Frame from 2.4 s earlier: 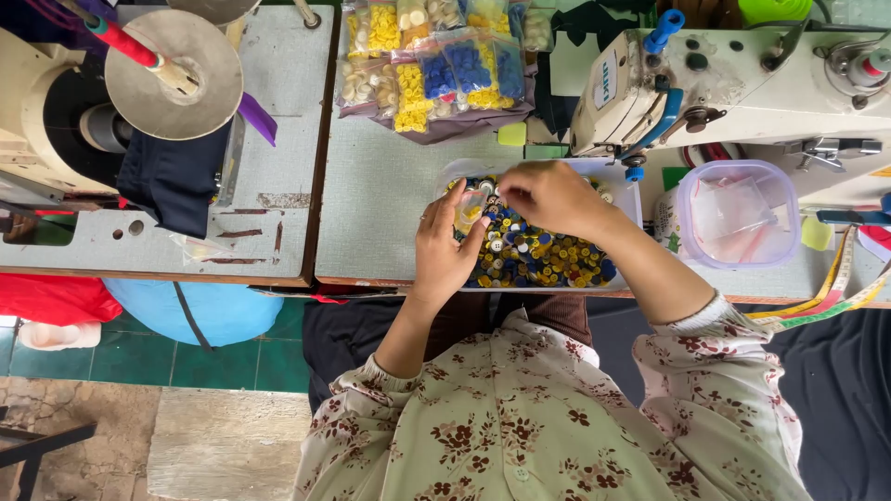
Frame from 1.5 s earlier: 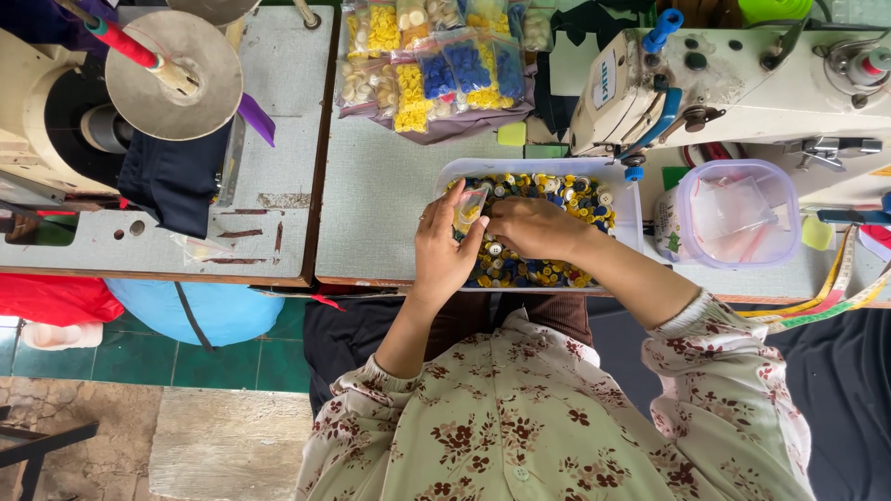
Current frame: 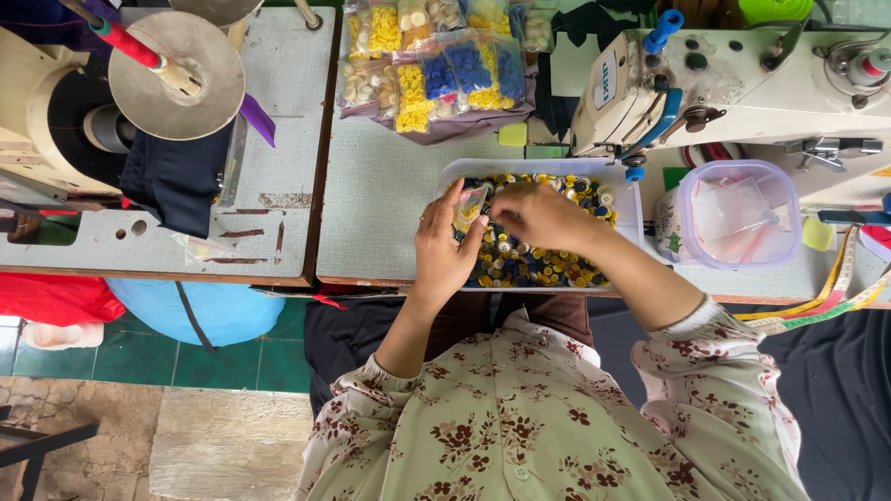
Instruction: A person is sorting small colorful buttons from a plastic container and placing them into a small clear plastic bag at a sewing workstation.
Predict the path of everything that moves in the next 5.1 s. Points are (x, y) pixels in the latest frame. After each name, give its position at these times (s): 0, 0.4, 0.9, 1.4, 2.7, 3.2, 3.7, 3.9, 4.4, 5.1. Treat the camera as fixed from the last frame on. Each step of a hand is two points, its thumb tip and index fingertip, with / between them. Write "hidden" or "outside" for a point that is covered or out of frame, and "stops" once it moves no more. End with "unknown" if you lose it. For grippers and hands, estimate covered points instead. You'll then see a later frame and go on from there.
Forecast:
right hand: (499, 217)/(492, 223) (549, 224)/(527, 238) (512, 216)/(506, 217) (503, 187)/(497, 188) (512, 217)/(503, 225) (526, 219)/(522, 231) (536, 232)/(537, 235) (526, 226)/(528, 232) (522, 234)/(515, 235) (474, 201)/(472, 208)

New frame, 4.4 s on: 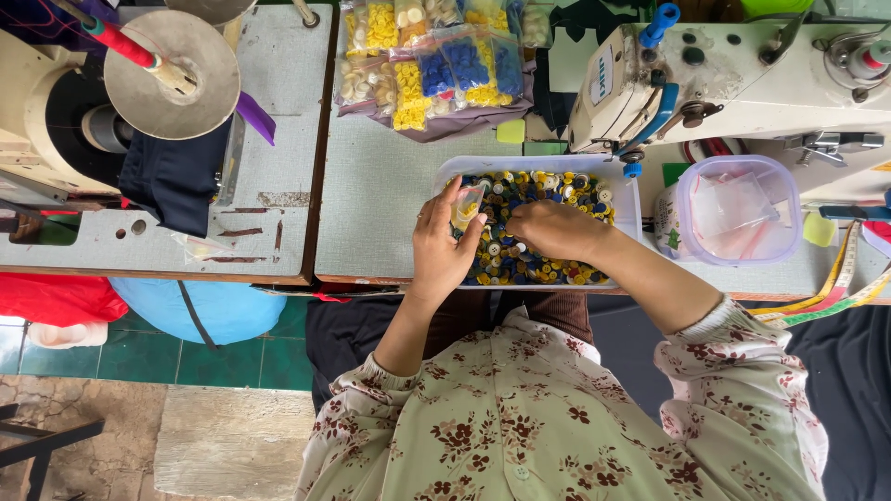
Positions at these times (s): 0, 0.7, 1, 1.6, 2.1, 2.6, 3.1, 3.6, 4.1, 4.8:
right hand: (521, 233)/(513, 234) (471, 201)/(469, 208) (490, 178)/(477, 184) (507, 218)/(502, 221) (497, 179)/(481, 179) (485, 223)/(484, 219) (524, 204)/(510, 203) (527, 224)/(513, 223) (544, 222)/(535, 222) (550, 209)/(542, 209)

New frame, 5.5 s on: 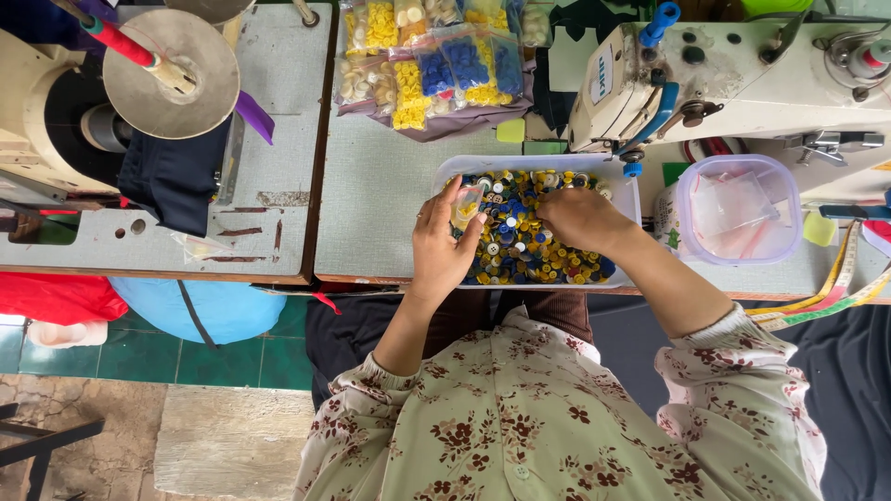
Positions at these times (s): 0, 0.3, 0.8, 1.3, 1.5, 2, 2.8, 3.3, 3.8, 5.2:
right hand: (545, 220)/(543, 220) (538, 208)/(537, 211) (472, 201)/(457, 201) (539, 221)/(529, 218) (536, 215)/(529, 216) (486, 191)/(478, 187) (520, 188)/(510, 191) (494, 212)/(494, 210) (500, 207)/(500, 208) (492, 191)/(483, 187)

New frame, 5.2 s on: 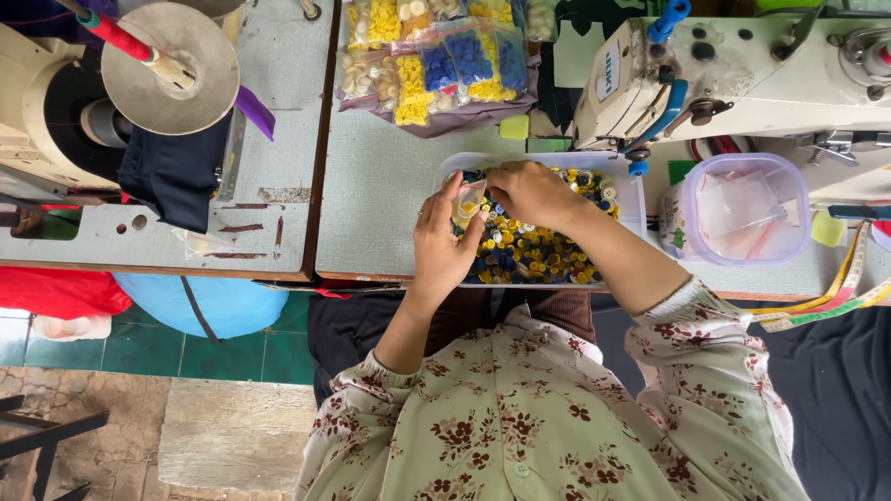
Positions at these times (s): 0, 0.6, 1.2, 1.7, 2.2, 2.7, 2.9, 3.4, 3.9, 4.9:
right hand: (496, 188)/(487, 184) (491, 167)/(482, 163) (488, 200)/(482, 197) (490, 203)/(487, 205) (501, 187)/(496, 192) (477, 184)/(469, 178) (492, 167)/(481, 167) (507, 190)/(500, 191) (510, 178)/(501, 183) (491, 201)/(485, 207)

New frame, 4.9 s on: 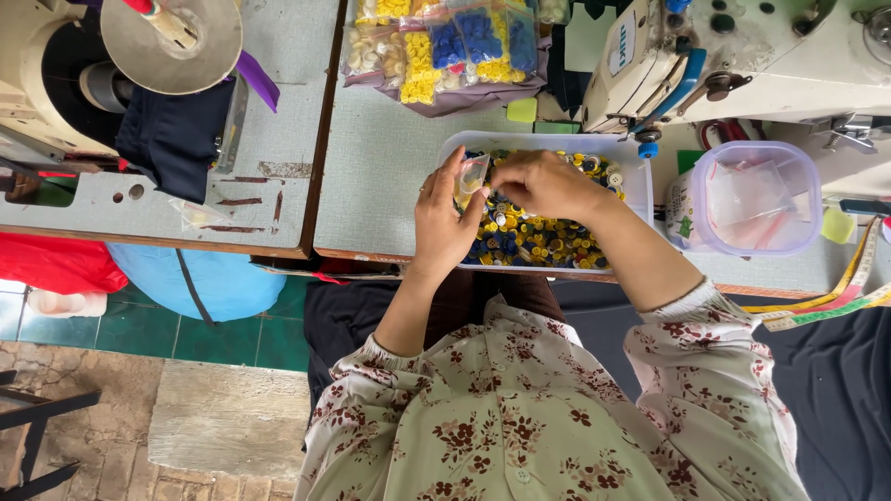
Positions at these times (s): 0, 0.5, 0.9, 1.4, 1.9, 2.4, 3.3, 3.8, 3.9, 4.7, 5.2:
right hand: (497, 185)/(490, 191) (498, 203)/(496, 205) (505, 190)/(501, 194) (523, 164)/(514, 169) (510, 162)/(501, 164) (498, 148)/(492, 145) (513, 206)/(499, 214) (528, 190)/(517, 198) (518, 202)/(514, 198) (524, 193)/(527, 194) (479, 170)/(470, 173)

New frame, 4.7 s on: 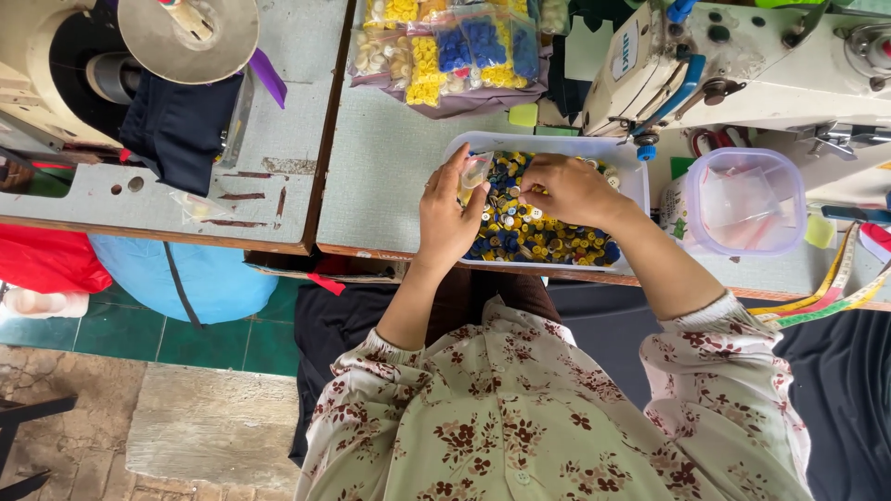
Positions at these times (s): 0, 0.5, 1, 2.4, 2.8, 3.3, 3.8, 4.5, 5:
right hand: (523, 194)/(526, 195) (483, 167)/(475, 170) (499, 222)/(487, 218) (493, 156)/(486, 159) (512, 220)/(505, 223) (530, 213)/(512, 202) (541, 193)/(538, 198) (532, 220)/(523, 215) (526, 224)/(520, 223)

